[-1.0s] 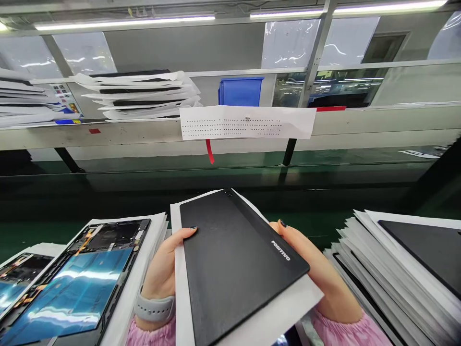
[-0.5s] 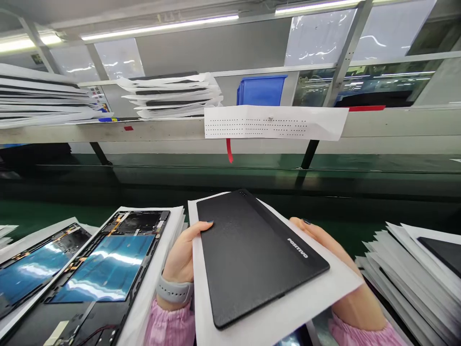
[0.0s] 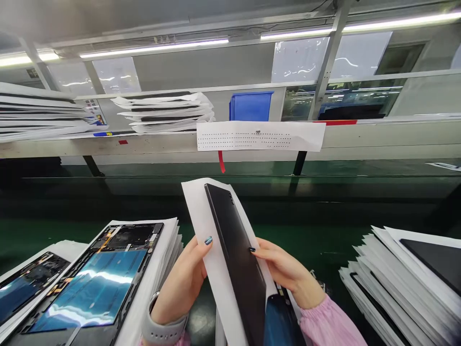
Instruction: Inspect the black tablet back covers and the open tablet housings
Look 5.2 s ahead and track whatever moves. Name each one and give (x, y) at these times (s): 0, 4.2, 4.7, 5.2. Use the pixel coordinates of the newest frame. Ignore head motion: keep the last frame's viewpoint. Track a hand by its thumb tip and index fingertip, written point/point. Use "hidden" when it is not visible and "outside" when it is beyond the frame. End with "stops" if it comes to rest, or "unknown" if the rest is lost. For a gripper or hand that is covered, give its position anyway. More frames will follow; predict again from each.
black tablet back cover: (238, 261) (247, 274) (245, 278) hidden
white protective sheet: (216, 264) (257, 224) (249, 218) hidden
right hand: (250, 253)/(239, 244) (310, 257)/(310, 285) (291, 237)/(292, 257) (269, 213)/(267, 212)

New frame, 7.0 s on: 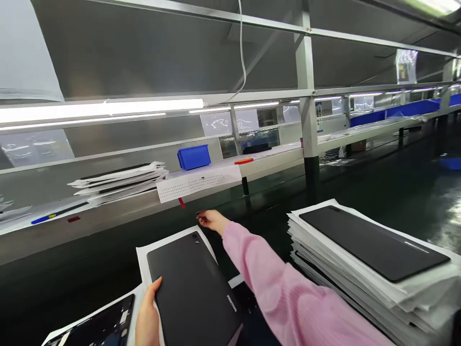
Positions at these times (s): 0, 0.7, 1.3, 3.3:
black tablet back cover: (193, 291) (196, 294) (198, 295) (111, 160)
white protective sheet: (144, 267) (146, 267) (146, 267) (111, 174)
small red tape piece: (199, 218) (201, 230) (201, 230) hidden
left hand: (165, 281)/(166, 276) (162, 291)/(164, 277) (162, 286)/(163, 278) (106, 308)/(133, 279)
right hand: (195, 200)/(194, 201) (205, 230)/(199, 233) (206, 230)/(195, 231) (124, 147)/(128, 151)

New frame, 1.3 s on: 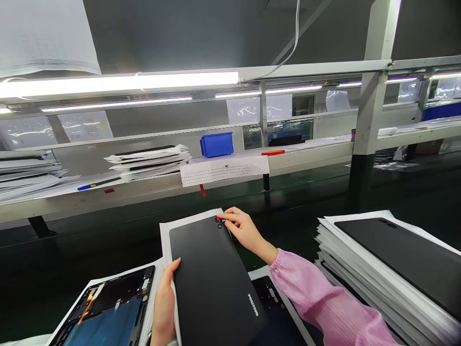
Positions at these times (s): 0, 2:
black tablet back cover: (212, 284) (141, 139)
white protective sheet: (166, 245) (141, 153)
left hand: (179, 266)/(181, 259) (130, 276)/(155, 255)
right hand: (225, 221)/(214, 219) (152, 127)/(156, 131)

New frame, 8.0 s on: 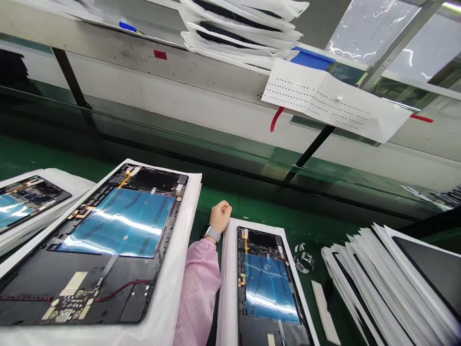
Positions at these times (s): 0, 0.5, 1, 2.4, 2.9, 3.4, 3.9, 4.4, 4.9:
black tablet back cover: (436, 277) (365, 249) (292, 220) (297, 228) (292, 227) (269, 209) (277, 219) (286, 229) (293, 209)
white protective sheet: (411, 274) (367, 277) (307, 282) (321, 298) (311, 292) (289, 251) (297, 269) (268, 227) (358, 203)
left hand: (233, 204)/(231, 206) (254, 200)/(250, 214) (240, 186)/(260, 200) (256, 186)/(260, 185) (252, 196)/(255, 197) (226, 190)/(244, 191) (235, 195)/(256, 197) (289, 214)/(276, 206) (297, 219)/(272, 214)

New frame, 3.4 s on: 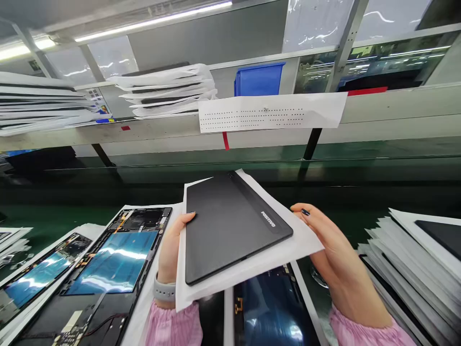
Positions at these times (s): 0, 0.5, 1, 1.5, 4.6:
black tablet back cover: (230, 226) (240, 235) (254, 243) (259, 220) (244, 254)
white protective sheet: (252, 266) (260, 286) (236, 244) (323, 199) (273, 207)
left hand: (194, 215)/(208, 213) (203, 218)/(217, 217) (238, 229)/(240, 221) (238, 234)/(236, 230) (224, 235)/(216, 222)
right hand: (298, 210)/(293, 210) (284, 214)/(266, 221) (266, 235)/(267, 234) (278, 225)/(277, 218) (310, 231)/(285, 224)

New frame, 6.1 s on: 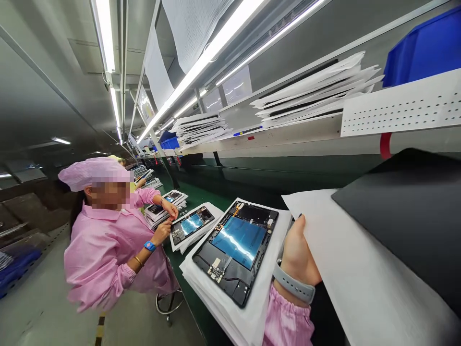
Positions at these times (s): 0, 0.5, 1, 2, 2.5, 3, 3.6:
black tablet back cover: hidden (378, 267) (366, 267) (368, 275) (406, 305) (420, 310) outside
white protective sheet: (360, 274) outside (347, 341) (317, 315) outside outside (325, 285)
left hand: (314, 211)/(317, 207) (311, 211)/(349, 214) (312, 226)/(308, 225) (304, 232)/(302, 224) unknown

